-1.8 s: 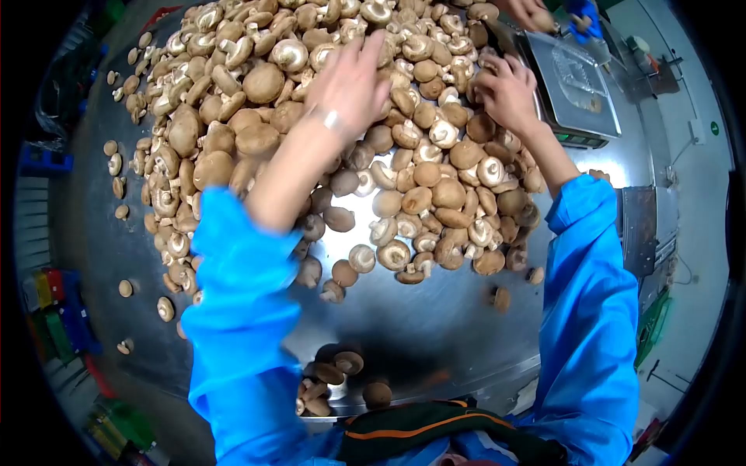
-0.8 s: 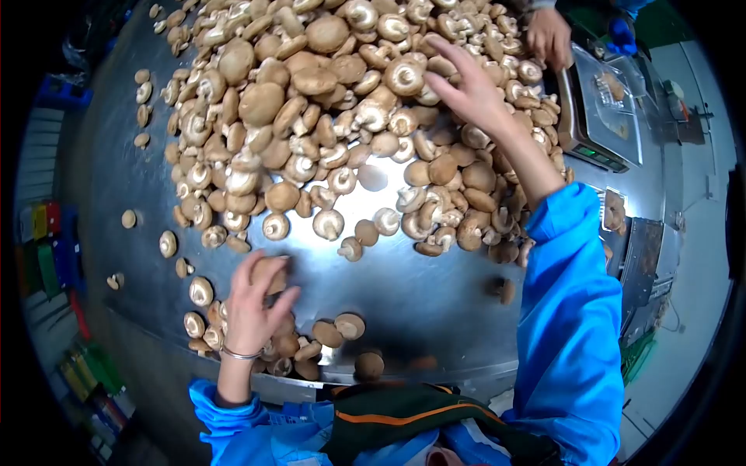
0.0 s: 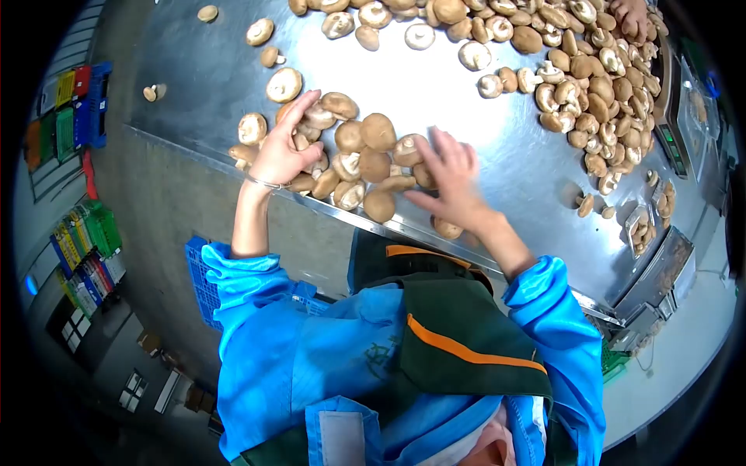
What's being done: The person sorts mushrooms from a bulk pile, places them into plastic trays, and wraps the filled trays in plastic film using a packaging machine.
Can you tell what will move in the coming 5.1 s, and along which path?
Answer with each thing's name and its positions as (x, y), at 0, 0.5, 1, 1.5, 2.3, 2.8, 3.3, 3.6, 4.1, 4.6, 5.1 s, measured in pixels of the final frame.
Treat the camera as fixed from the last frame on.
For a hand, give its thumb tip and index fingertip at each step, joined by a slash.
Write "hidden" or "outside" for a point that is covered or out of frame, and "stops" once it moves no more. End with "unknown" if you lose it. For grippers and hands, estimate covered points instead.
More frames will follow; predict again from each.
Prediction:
small tan mushroom: hidden (286, 135) (203, 108) (149, 94) stops
large brown mushroom: (409, 149) (388, 154) (388, 154) hidden hidden hidden hidden hidden hidden hidden hidden
round brown mushroom: (448, 225) (401, 211) (431, 217) hidden hidden hidden hidden hidden hidden hidden hidden
brown mushroom: hidden hidden hidden hidden hidden outside (565, 55) (419, 112) hidden hidden hidden
flat brown mushroom: hidden hidden hidden hidden hidden hidden hidden hidden (519, 32) (429, 111) hidden
left hand: (318, 149)/(318, 94) (248, 131)/(273, 114) (201, 112)/(186, 101) (358, 103)/(361, 81) outside unknown
right hand: (416, 189)/(422, 142) (399, 221)/(411, 174) (414, 224)/(424, 197) (376, 172)/(392, 137) (599, 34)/(611, 35) outside (570, 29)/(572, 29) (422, 109)/(420, 99) (510, 37)/(521, 19) (458, 1)/outside (415, 119)/(413, 109)

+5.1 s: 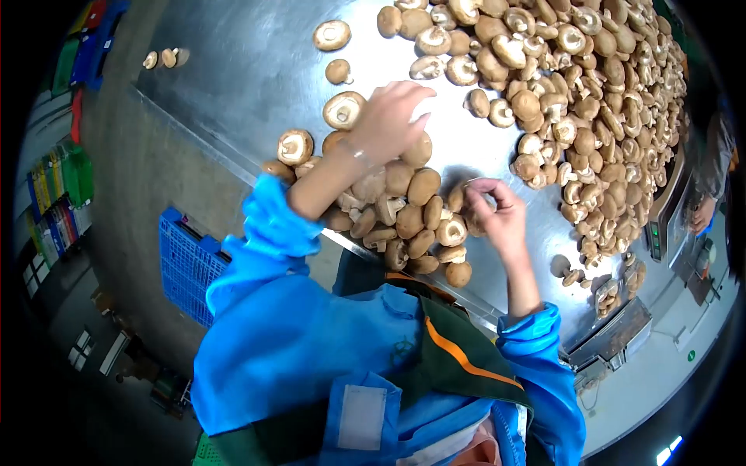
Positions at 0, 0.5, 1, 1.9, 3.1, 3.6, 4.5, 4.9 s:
left hand: (424, 125)/(429, 107) (553, 136)/(557, 115) (452, 199)/(472, 187) (536, 168)/(553, 146) (662, 152)/(658, 147) (534, 242)/(551, 208) (581, 162)/(618, 129) (579, 223)/(604, 186)
right hand: (473, 196)/(474, 185) (572, 117)/(593, 97) (476, 236)/(490, 220) (623, 159)/(631, 154) (663, 197)/(671, 183) (663, 142)/(668, 139) (627, 255)/(644, 244) (601, 218)/(599, 215)

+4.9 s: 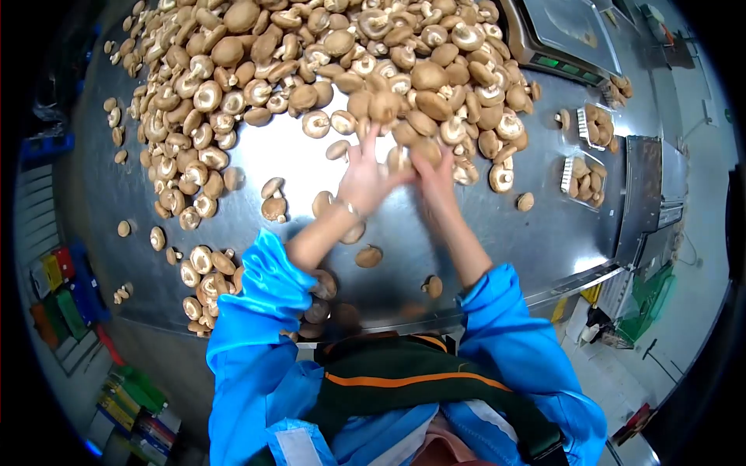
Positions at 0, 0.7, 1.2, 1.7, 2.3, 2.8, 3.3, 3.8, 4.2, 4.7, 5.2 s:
small brown mushroom: (432, 287) (432, 287) (433, 272) (376, 227) hidden hidden hidden hidden hidden hidden hidden
left hand: (400, 179)/(376, 123) (285, 250)/(257, 200) (345, 224)/(344, 193) (263, 331)/(265, 310) (282, 302)/(283, 282) (311, 306)/(319, 285) (288, 293)/(288, 273) (319, 115)/(317, 84) (197, 81)/(165, 75) (378, 128)/(376, 100) (237, 214)/(204, 177)
right hand: (414, 149)/(434, 139) outside (409, 313)/(413, 283) (367, 258)/(371, 226) (380, 243)/(390, 217) (407, 191)/(431, 162) (428, 67)/(460, 45) (368, 19)/outside (457, 98)/(467, 88) (433, 174)/(452, 155) (332, 195)/(338, 154)

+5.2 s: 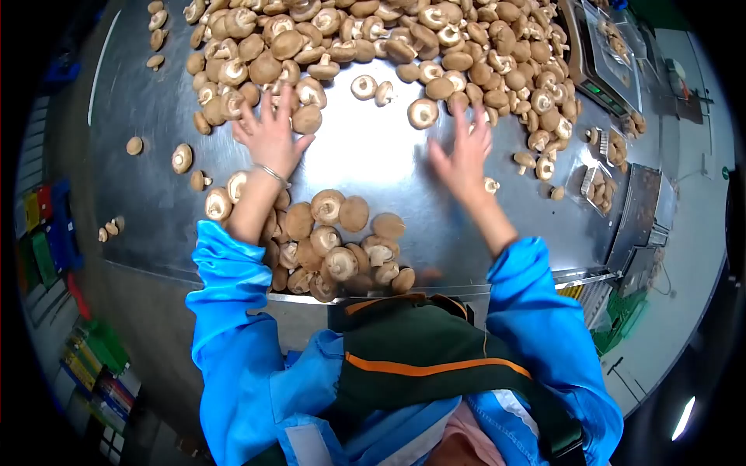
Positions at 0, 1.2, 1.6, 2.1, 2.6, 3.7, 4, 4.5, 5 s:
broad brown mushroom: hidden (314, 58) (320, 59) (319, 143) hidden hidden hidden hidden hidden
large tan mushroom: hidden outside outside (376, 153) (348, 191) (348, 191) hidden hidden hidden
left hand: (309, 141)/(291, 87) (318, 74)/(304, 40) (323, 75)/(320, 48) (321, 162)/(329, 121) (339, 79)/(347, 54) (307, 209)/(309, 188) (304, 185)/(299, 163) (242, 254)/(237, 220) (286, 94)/(256, 49)
right hand: (433, 140)/(457, 105) outside outside (375, 94)/(385, 66) outside (370, 36)/(369, 7) (340, 167)/(335, 138) (335, 130)/(330, 104) (441, 31)/(484, 17)

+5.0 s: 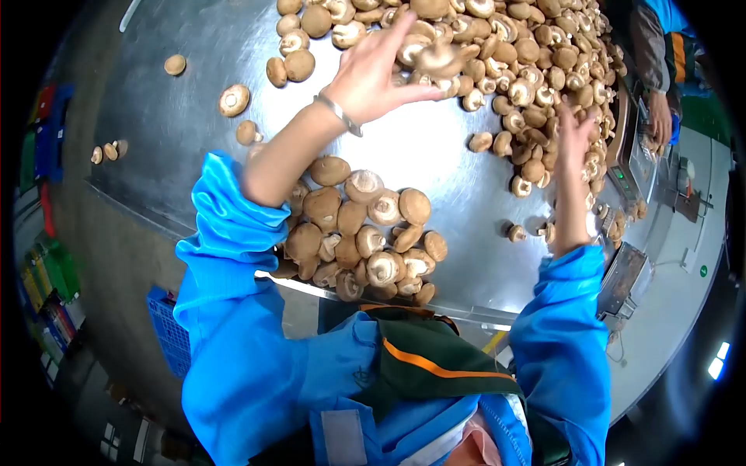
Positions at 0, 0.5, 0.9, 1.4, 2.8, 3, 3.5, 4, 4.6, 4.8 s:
large round mushroom: hidden hidden hidden hidden (481, 101) (388, 142) hidden hidden hidden hidden
large round mushroom: hidden hidden hidden hidden (549, 134) (434, 182) hidden hidden hidden hidden
left hand: (428, 94)/(412, 31) (431, 111)/(414, 62) (560, 79)/(540, 53) outside (473, 79)/(476, 75) (395, 137)/(395, 122) (367, 132)/(364, 112) (342, 174)/(381, 134) (298, 80)/(285, 45) (339, 83)/(331, 37)
right hand: (556, 102)/(583, 102) (504, 150)/(524, 146) (568, 113)/(542, 99) (568, 172)/(585, 166) (570, 147)/(541, 123) (444, 205)/(442, 166) (510, 108)/(528, 91) (457, 45)/(449, 20) (398, 159)/(407, 125) (371, 185)/(376, 150)

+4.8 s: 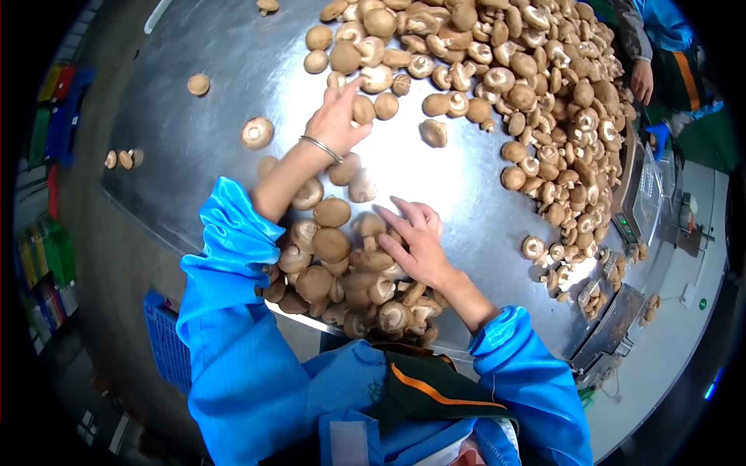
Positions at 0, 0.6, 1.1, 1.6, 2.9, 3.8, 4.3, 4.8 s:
left hand: (364, 129)/(359, 81) (610, 135)/(597, 76) (511, 52)/(524, 43) (533, 48)/(557, 44) (493, 122)/(495, 91) (451, 74)/(479, 54) (524, 106)/(547, 94) (513, 193)/(540, 146)
right hand: (388, 235)/(395, 201) (619, 123)/(596, 101) (558, 73)/(579, 50) (596, 98)/(613, 80) (602, 125)/(619, 108) (502, 111)/(508, 85) (602, 188)/(611, 177) (580, 209)/(604, 208)

